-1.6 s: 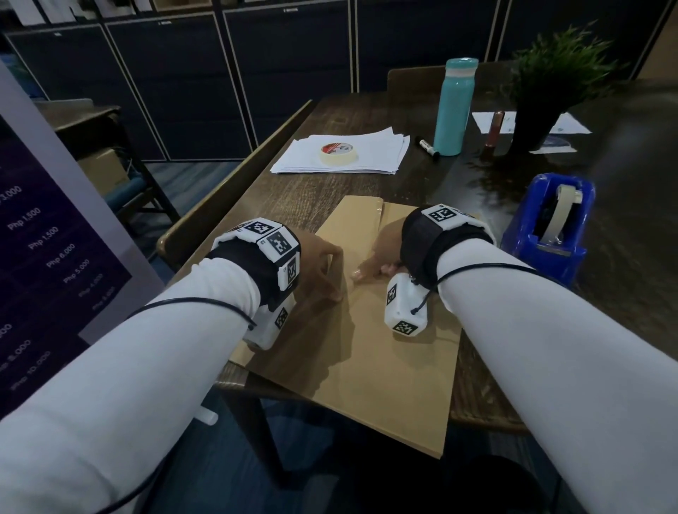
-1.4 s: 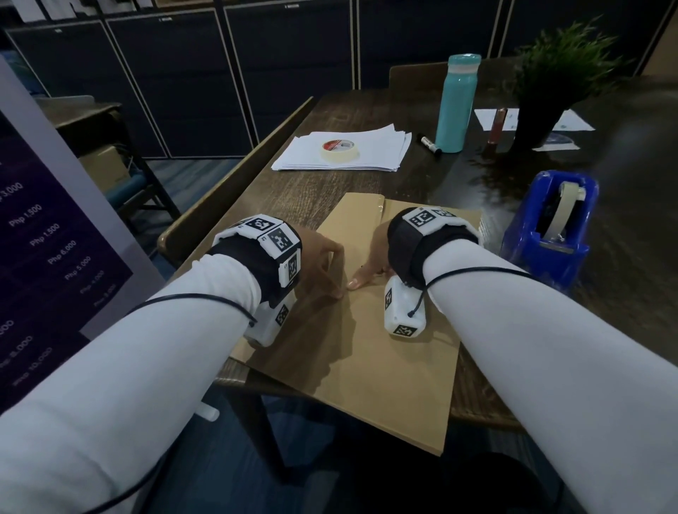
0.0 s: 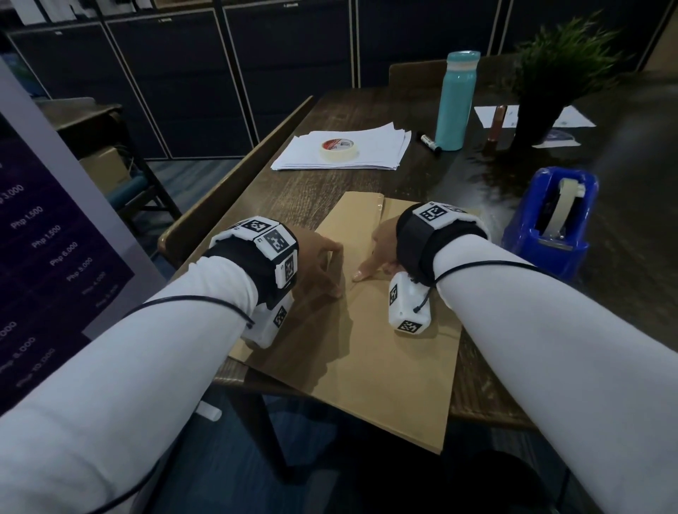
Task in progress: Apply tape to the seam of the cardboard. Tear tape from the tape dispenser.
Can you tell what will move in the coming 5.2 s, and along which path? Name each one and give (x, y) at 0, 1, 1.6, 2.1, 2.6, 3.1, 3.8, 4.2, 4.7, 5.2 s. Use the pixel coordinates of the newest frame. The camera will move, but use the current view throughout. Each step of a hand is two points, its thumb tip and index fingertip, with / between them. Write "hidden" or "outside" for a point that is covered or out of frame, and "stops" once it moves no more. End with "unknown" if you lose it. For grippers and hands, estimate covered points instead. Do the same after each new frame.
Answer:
strip of clear tape: hidden hidden hidden hidden hidden hidden (552, 252) (555, 250) (548, 256) (481, 209)
left hand: (341, 293)/(336, 253) (345, 272)/(349, 240) (523, 213)/(514, 216) (565, 209)/(545, 247) (564, 216)/(544, 238) (569, 209)/(578, 229) (548, 261)/(558, 270) (554, 244)/(557, 266) (546, 253)/(541, 269) (478, 207)/(487, 233)
right hand: (350, 280)/(383, 263) (430, 210)/(432, 204) (522, 169)/(537, 173) (538, 164)/(548, 195) (537, 145)/(577, 203) (539, 146)/(573, 209) (540, 140)/(577, 202) (538, 141)/(576, 203) (536, 145)/(574, 205) (542, 152)/(563, 163)

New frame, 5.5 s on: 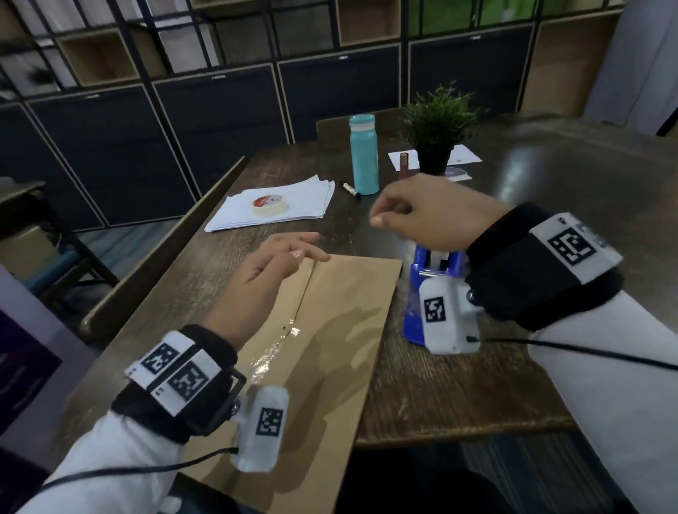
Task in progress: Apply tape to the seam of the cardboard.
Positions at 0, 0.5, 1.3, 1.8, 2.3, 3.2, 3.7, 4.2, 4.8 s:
strip of clear tape: (323, 254) (302, 256) (288, 303) (283, 317) (284, 317) (286, 321) (290, 320) stops
left hand: (299, 253)/(325, 261) (282, 266)/(311, 270) (256, 325)/(279, 322) (260, 329)/(277, 324) (265, 339)/(277, 325) (274, 325)/(277, 321) (288, 330)/(269, 321) (290, 337)/(267, 312) (290, 336)/(270, 311)
right hand: (370, 215)/(371, 218) (303, 245)/(305, 249) (286, 287)/(299, 294) (285, 307)/(301, 305) (287, 309)/(307, 306) (289, 311)/(308, 305) (290, 311)/(303, 309) (284, 307)/(301, 310) (291, 315)/(300, 307)

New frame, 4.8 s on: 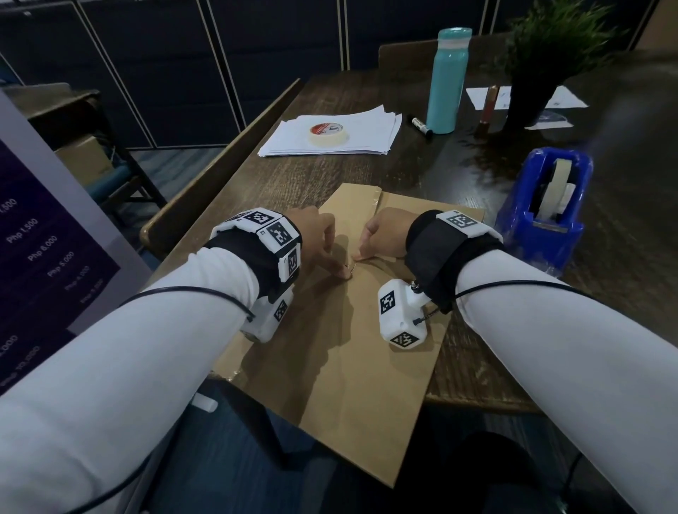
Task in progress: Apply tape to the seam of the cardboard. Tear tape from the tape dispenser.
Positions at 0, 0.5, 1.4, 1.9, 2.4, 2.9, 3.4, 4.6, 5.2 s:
brown cardboard envelope: (341, 311) (341, 311) (341, 311) (341, 311) (341, 311) (336, 318) (329, 319) (319, 304) (319, 304)
left hand: (349, 276)/(328, 246) (349, 275)/(328, 246) (339, 281)/(326, 249) (340, 281)/(326, 247) (338, 282)/(324, 249) (337, 282)/(319, 250) (328, 264)/(338, 230) (555, 198)/(558, 226) (563, 177)/(576, 195)

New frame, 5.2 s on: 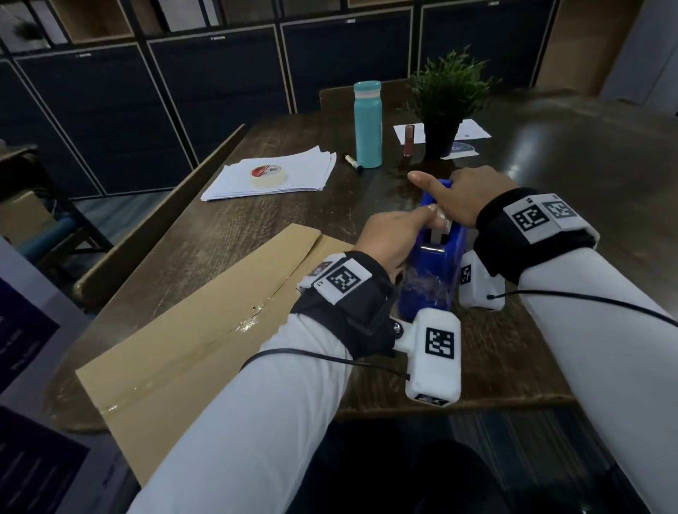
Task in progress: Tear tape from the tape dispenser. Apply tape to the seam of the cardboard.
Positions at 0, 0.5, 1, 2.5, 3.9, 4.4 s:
strip of clear tape: hidden (441, 233) (430, 255) (305, 228) (279, 267) (275, 280)
left hand: (434, 207)/(446, 221) (436, 232)/(447, 249) (427, 257)/(438, 277) (283, 259)/(304, 231) (237, 285)/(265, 286) (242, 289)/(266, 286)
right hand: (410, 174)/(456, 216) (407, 169)/(456, 214) (405, 172)/(456, 214) (302, 219)/(302, 219) (284, 254)/(284, 255) (284, 272)/(284, 272)

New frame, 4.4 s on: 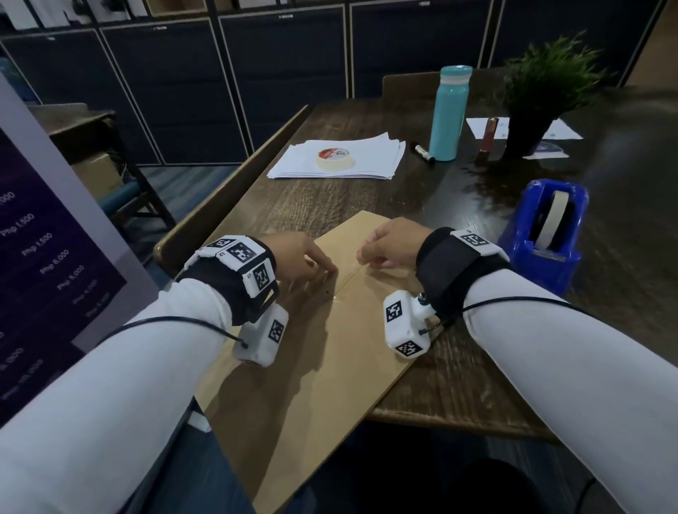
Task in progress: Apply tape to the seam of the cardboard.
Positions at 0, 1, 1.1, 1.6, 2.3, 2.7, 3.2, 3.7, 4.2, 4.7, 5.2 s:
left hand: (315, 271)/(338, 272) (325, 276)/(336, 270) (326, 274)/(336, 270) (343, 269)/(327, 263) (349, 286)/(332, 260) (347, 284)/(330, 260) (347, 283)/(332, 259) (348, 283)/(331, 260) (337, 288)/(328, 261) stops
right hand: (361, 260)/(363, 260) (355, 266)/(358, 263) (356, 266)/(358, 263) (358, 266)/(361, 264) (354, 262)/(359, 258) (357, 263)/(360, 252) (360, 265)/(364, 254) (347, 275)/(378, 253) (335, 284)/(378, 264) (349, 268)/(382, 255) unknown

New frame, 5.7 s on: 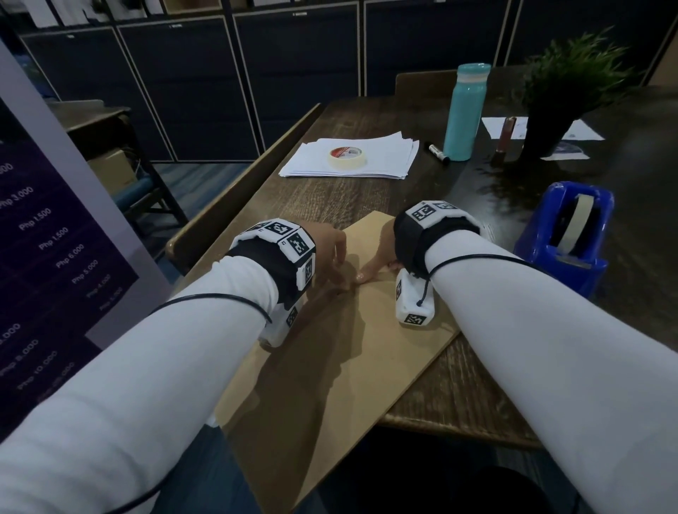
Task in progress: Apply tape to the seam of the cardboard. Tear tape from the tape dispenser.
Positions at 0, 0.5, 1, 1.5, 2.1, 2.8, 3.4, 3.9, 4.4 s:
left hand: (343, 288)/(337, 261) (348, 288)/(336, 257) (347, 288)/(336, 257) (345, 278)/(341, 255) (546, 205)/(521, 218) (570, 220)/(565, 253) (590, 232)/(582, 247) (596, 229)/(602, 251) (582, 257)/(581, 277)
right hand: (345, 280)/(387, 263) (368, 270)/(397, 258) (371, 266)/(395, 259) (409, 218)/(424, 217) (535, 167)/(556, 196) (545, 170)/(573, 222) (564, 157)/(569, 197) (560, 158)/(573, 202) (557, 162)/(573, 197)

